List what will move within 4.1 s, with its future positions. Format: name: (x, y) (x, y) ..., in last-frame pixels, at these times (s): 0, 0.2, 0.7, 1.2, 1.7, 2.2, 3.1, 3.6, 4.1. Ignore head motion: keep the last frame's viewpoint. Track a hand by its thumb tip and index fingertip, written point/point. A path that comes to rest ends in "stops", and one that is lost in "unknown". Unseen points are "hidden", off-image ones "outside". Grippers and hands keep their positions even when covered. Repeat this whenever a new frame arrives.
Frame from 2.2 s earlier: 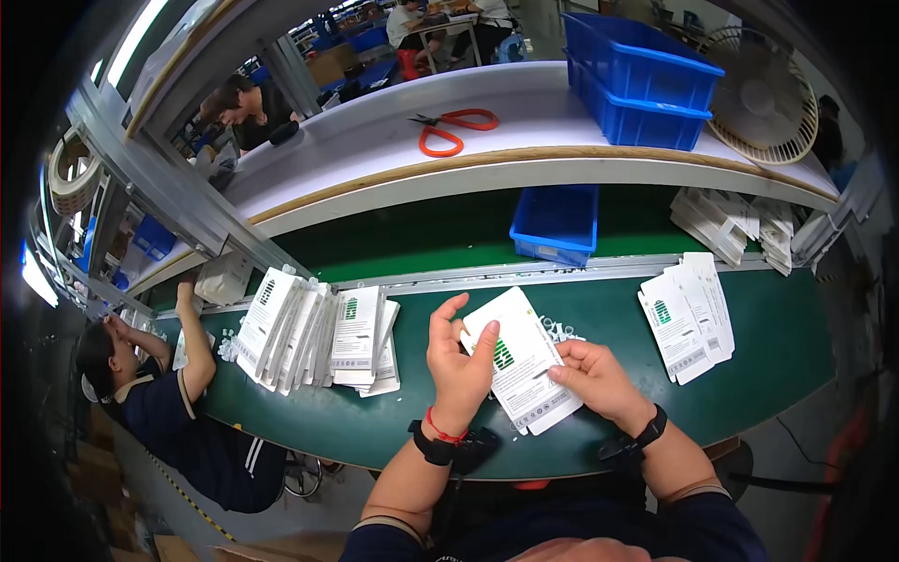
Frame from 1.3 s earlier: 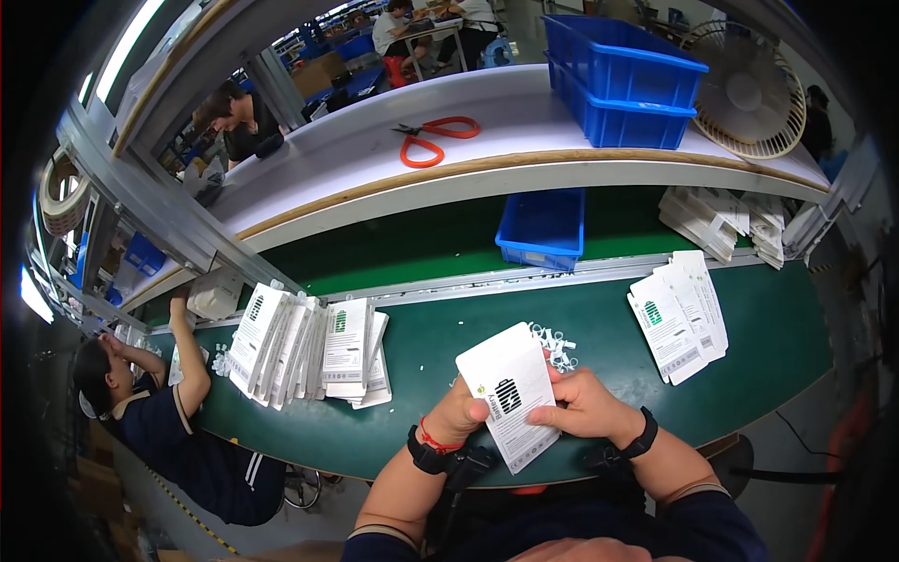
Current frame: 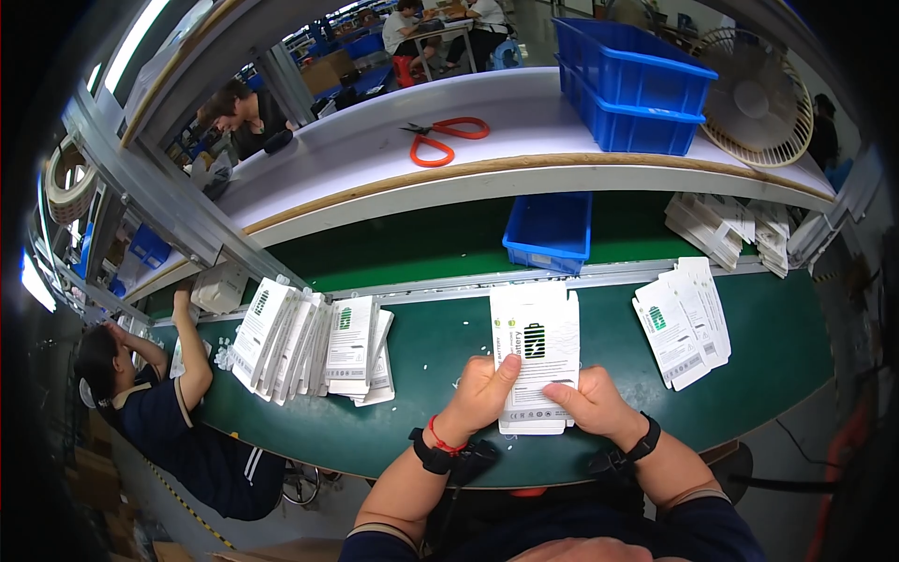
left hand: (515, 356)/(541, 365) (517, 361)/(540, 372) (550, 396)/(517, 310) (538, 388)/(518, 314) (531, 388)/(532, 329) (529, 390)/(536, 325) (543, 403)/(523, 329) (535, 387)/(524, 323) (526, 380)/(507, 316)
right hand: (546, 392)/(531, 389) (553, 390)/(542, 394) (547, 376)/(539, 388) (541, 380)/(528, 378) (561, 359)/(544, 323) (554, 375)/(553, 331) (594, 339)/(593, 335) (593, 343)/(596, 340) (566, 374)/(570, 330)

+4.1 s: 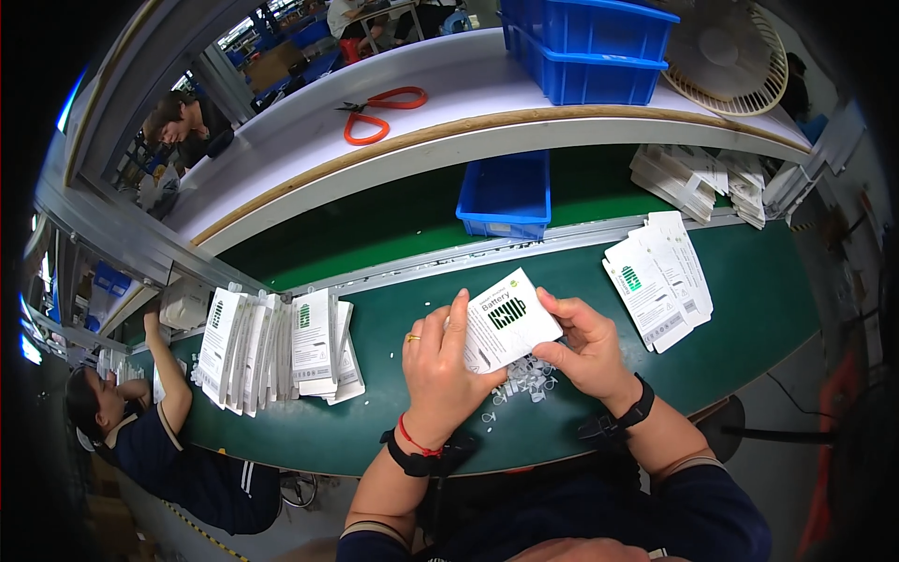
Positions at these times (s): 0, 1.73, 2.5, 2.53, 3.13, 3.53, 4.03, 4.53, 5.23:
white battery packaging box: (494, 326) (304, 328) stops
white battery packaging box: (645, 292) (644, 285) (540, 346) (537, 349) (528, 366) (528, 366) (516, 381) (513, 388) (540, 409)
small white plastic hang hook: hidden (464, 341) (486, 345) (488, 346) (509, 349) (514, 346) hidden hidden (522, 355)
left hand: (496, 357)/(466, 293) (466, 350)/(463, 340) (501, 354)/(497, 349) (502, 354)/(500, 346) (512, 358)/(513, 347) (508, 355)/(506, 348) (490, 340)/(489, 339) (488, 334)/(485, 335) (526, 360)/(520, 350)
right hand: (536, 348)/(535, 300) (638, 290)/(658, 248) (556, 316)/(548, 274) (549, 323)/(539, 289) (526, 350)/(523, 345) (526, 348)/(522, 341) (519, 370)/(500, 337) (514, 383)/(496, 343) (531, 350)/(536, 341)

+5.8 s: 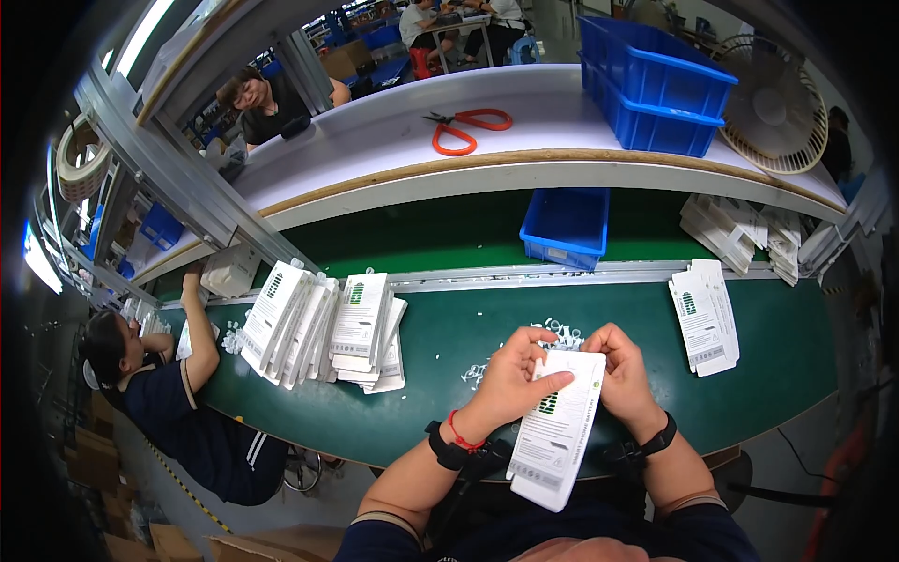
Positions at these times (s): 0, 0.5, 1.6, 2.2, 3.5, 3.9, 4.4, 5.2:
white battery packaging box: (556, 426) (535, 370) (530, 387) (562, 352) (551, 345) (533, 349) (535, 352) (524, 364)
left hand: (567, 379)/(556, 341) (516, 333)/(501, 311) (511, 391)/(563, 334) (543, 356)/(565, 367) (549, 367)/(532, 315) (556, 385)/(533, 299) (557, 380)/(542, 309) (550, 390)/(562, 320)
right hand: (578, 364)/(593, 356) (574, 357)/(570, 351) (548, 410)/(544, 406) (573, 374)/(557, 371) (583, 346)/(580, 345) (572, 365)/(559, 354) (577, 356)/(565, 324) (571, 360)/(575, 349)

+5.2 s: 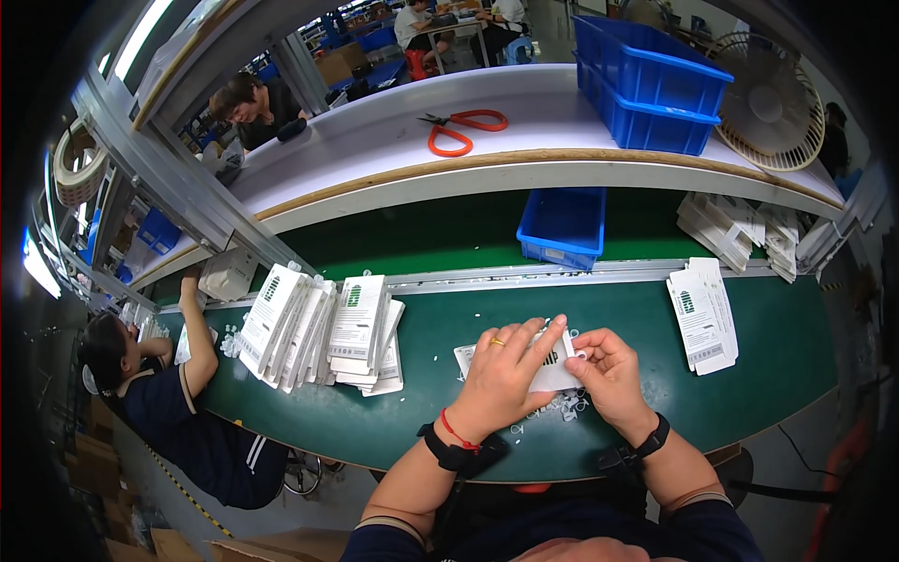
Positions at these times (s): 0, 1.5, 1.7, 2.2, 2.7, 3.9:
white battery packaging box: (523, 365) (428, 293) (354, 304) (352, 320) stops
white battery packaging box: (698, 319) (698, 319) (698, 313) (658, 318) (646, 336) (566, 384)
small white plastic hang hook: (573, 337) hidden (365, 259) (367, 273) stops
left hand: (549, 390)/(559, 320) (463, 319)/(398, 276) (378, 314)/(345, 292) (505, 356)/(507, 337) (514, 364)/(515, 362) (550, 373)/(552, 360)
right hand: (570, 361)/(573, 349) (642, 309)/(685, 260) (681, 312)/(715, 286) (639, 335)/(679, 294) (655, 323)/(677, 308) (563, 377)/(561, 362)

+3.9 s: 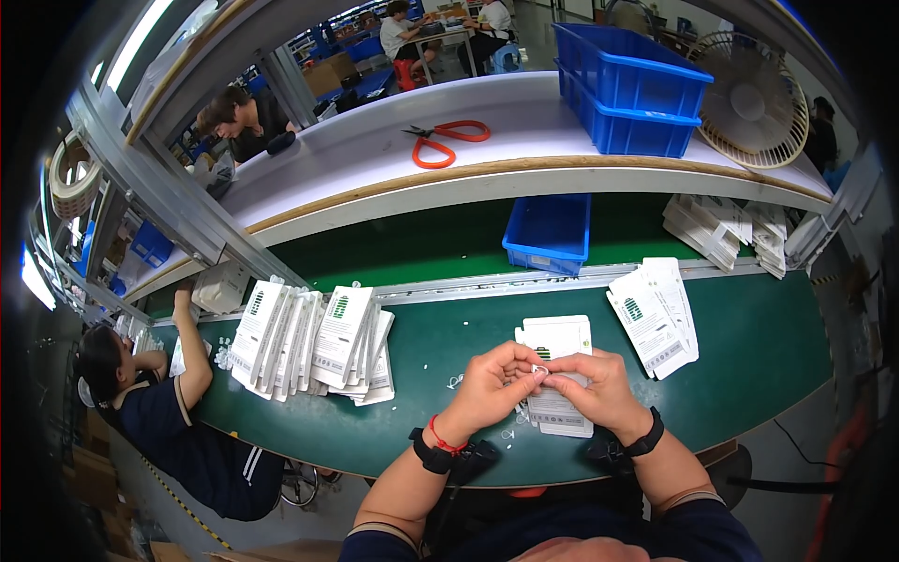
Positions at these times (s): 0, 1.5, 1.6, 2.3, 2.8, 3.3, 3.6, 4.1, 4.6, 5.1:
white battery packaging box: (559, 375) (559, 375) (559, 375) (559, 375) (559, 375) (545, 394) (543, 397) (539, 402) (539, 410) (542, 414)
left hand: (538, 379)/(540, 365) (544, 372)/(543, 368) (547, 373)/(545, 369) (546, 373)/(545, 365) (547, 376)/(548, 368) (532, 369)/(531, 366) (531, 366)/(529, 364) (525, 352)/(525, 354) (522, 363)/(518, 358) (526, 362)/(525, 360)
right hand: (551, 382)/(548, 367) (556, 378)/(549, 361) (556, 374)/(555, 364) (556, 371)/(559, 367) (563, 367)/(564, 366) (547, 382)/(541, 357) (545, 389)/(538, 361) (542, 398)/(534, 368) (541, 405)/(526, 362) (547, 396)/(533, 363)

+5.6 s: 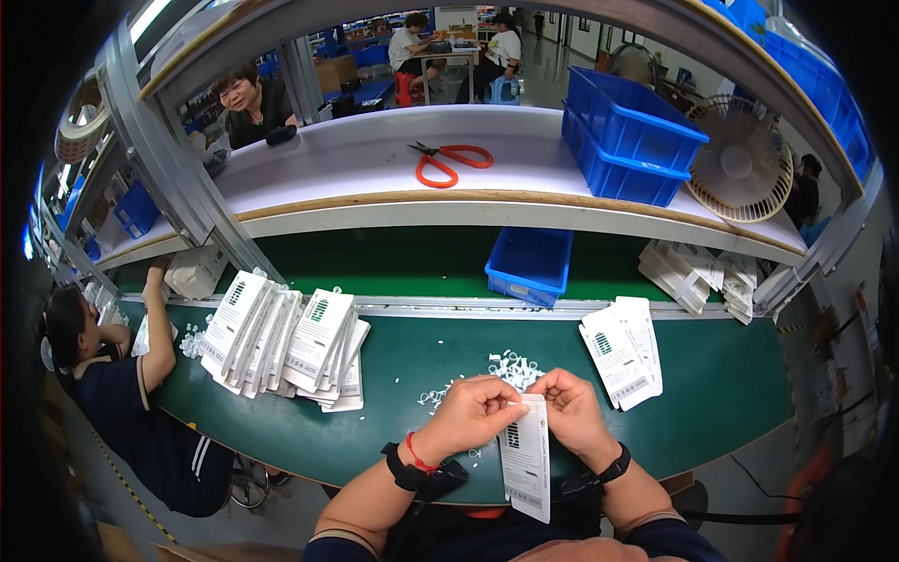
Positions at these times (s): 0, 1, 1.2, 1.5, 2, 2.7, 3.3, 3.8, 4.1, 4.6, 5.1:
white battery packaging box: (525, 454) (510, 401) (505, 397) (511, 395) (490, 407) (499, 398) (518, 382) (533, 410) (531, 407) (525, 381) (496, 376)
left hand: (520, 410)/(515, 403) (483, 365)/(482, 355) (473, 362)/(473, 348) (493, 387)/(503, 353) (462, 434)/(520, 359) (480, 397)/(518, 360) (502, 386)/(521, 396) (523, 417)/(529, 425) (520, 413)/(525, 423) (514, 400)/(503, 371) (517, 412)/(498, 329)
right hand: (527, 404)/(528, 394) (538, 381)/(526, 383) (521, 398)/(512, 398) (525, 401)/(509, 391) (514, 421)/(495, 414) (516, 427)/(505, 426) (530, 408)/(514, 407) (563, 384)/(540, 389) (560, 384)/(539, 389) (570, 368)/(552, 389) (531, 400)/(515, 412)

